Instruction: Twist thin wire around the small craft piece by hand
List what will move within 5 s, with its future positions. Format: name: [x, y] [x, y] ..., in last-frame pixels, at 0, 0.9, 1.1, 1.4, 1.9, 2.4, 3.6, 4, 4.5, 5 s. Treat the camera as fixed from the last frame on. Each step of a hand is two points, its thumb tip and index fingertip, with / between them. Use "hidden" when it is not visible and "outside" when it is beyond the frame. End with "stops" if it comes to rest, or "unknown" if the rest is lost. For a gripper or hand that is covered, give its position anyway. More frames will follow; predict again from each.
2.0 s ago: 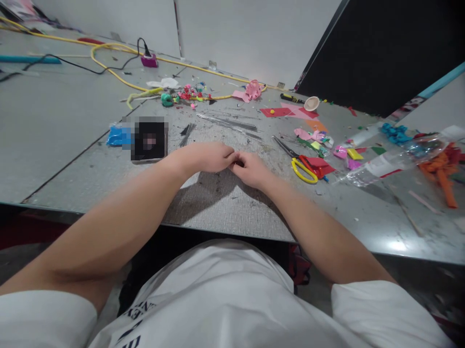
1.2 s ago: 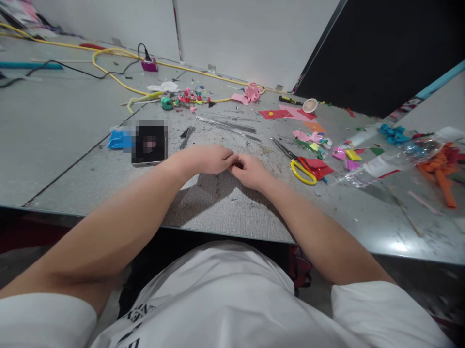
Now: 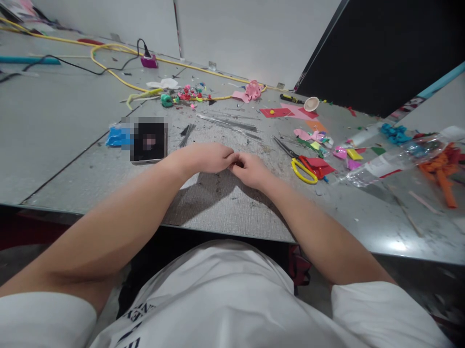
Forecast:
left hand: [237, 157]/[227, 168] [235, 159]/[227, 169] [234, 159]/[226, 170] [235, 160]/[226, 169] [234, 159]/[226, 168] [227, 166]/[225, 172] [232, 157]/[231, 163] [232, 156]/[232, 164] [237, 160]/[232, 165] [235, 159]/[231, 164]
right hand: [229, 166]/[228, 169] [230, 167]/[228, 168] [230, 167]/[228, 169] [230, 167]/[229, 169] [230, 167]/[232, 169] [229, 170]/[233, 171] [233, 149]/[236, 162] [234, 144]/[240, 161] [237, 148]/[244, 157] [235, 153]/[242, 161]

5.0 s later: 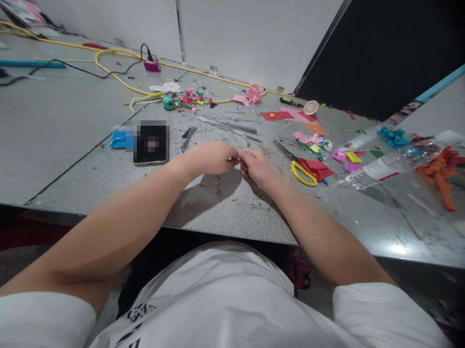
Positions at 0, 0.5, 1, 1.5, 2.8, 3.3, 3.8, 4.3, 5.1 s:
left hand: [236, 162]/[232, 166] [231, 166]/[228, 168] [229, 168]/[228, 170] [226, 171]/[229, 171] [226, 176]/[227, 176] [226, 177]/[227, 177] stops
right hand: [236, 156]/[243, 163] [232, 158]/[237, 165] [229, 161]/[236, 169] [229, 165]/[236, 171] [229, 169]/[229, 173] stops

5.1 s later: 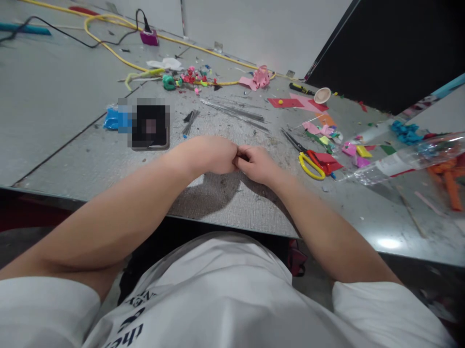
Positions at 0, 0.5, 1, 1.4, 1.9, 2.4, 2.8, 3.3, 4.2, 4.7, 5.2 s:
thin pale wire stick: [299, 126] [310, 122] [255, 141] [288, 112] [268, 123] [249, 134] [251, 133] [259, 132] [253, 135] [259, 137] [260, 134]
left hand: [229, 167]/[228, 169] [229, 168]/[229, 169] [228, 158]/[233, 157] [234, 155]/[239, 151] [236, 150]/[243, 149] [239, 151]/[257, 142] [244, 147]/[255, 138] [245, 141]/[242, 143] [236, 143]/[237, 142] [244, 143]/[242, 145] [243, 143]/[241, 143]
right hand: [232, 160]/[230, 163] [233, 160]/[227, 162] [234, 154]/[230, 153] [234, 144]/[237, 150] [239, 142]/[249, 149] [239, 136]/[247, 140] [240, 132]/[246, 141] [246, 132]/[252, 137] [241, 134]/[247, 139] [241, 131]/[248, 140] [244, 130]/[251, 139]

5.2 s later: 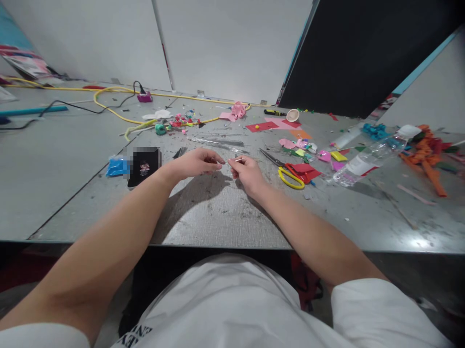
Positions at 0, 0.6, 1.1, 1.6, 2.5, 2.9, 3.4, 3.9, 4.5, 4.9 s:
thin pale wire stick: [238, 159] [245, 160] [247, 159] [250, 158] hidden hidden hidden hidden hidden hidden
left hand: [224, 169]/[224, 169] [226, 168]/[220, 173] [225, 169]/[222, 172] [226, 172]/[222, 174] [226, 173]/[224, 176] [227, 173]/[224, 177] [225, 175]/[221, 178] [225, 175]/[220, 178] stops
right hand: [225, 158]/[232, 164] [224, 159]/[231, 165] [223, 159]/[231, 166] [223, 160]/[231, 167] [221, 162]/[228, 169] [220, 162]/[228, 170] [220, 163]/[227, 171] [221, 165]/[227, 171] [219, 167]/[225, 172] [218, 169]/[226, 172]

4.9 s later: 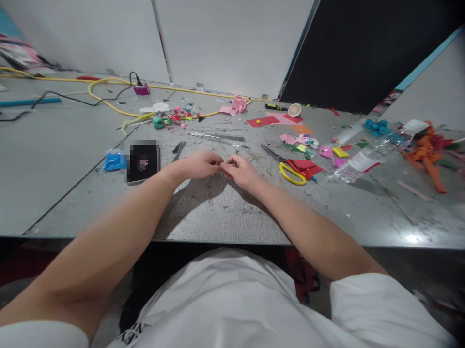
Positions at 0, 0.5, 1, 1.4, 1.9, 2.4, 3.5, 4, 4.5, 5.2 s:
thin pale wire stick: hidden hidden hidden hidden [254, 147] hidden [251, 158] stops

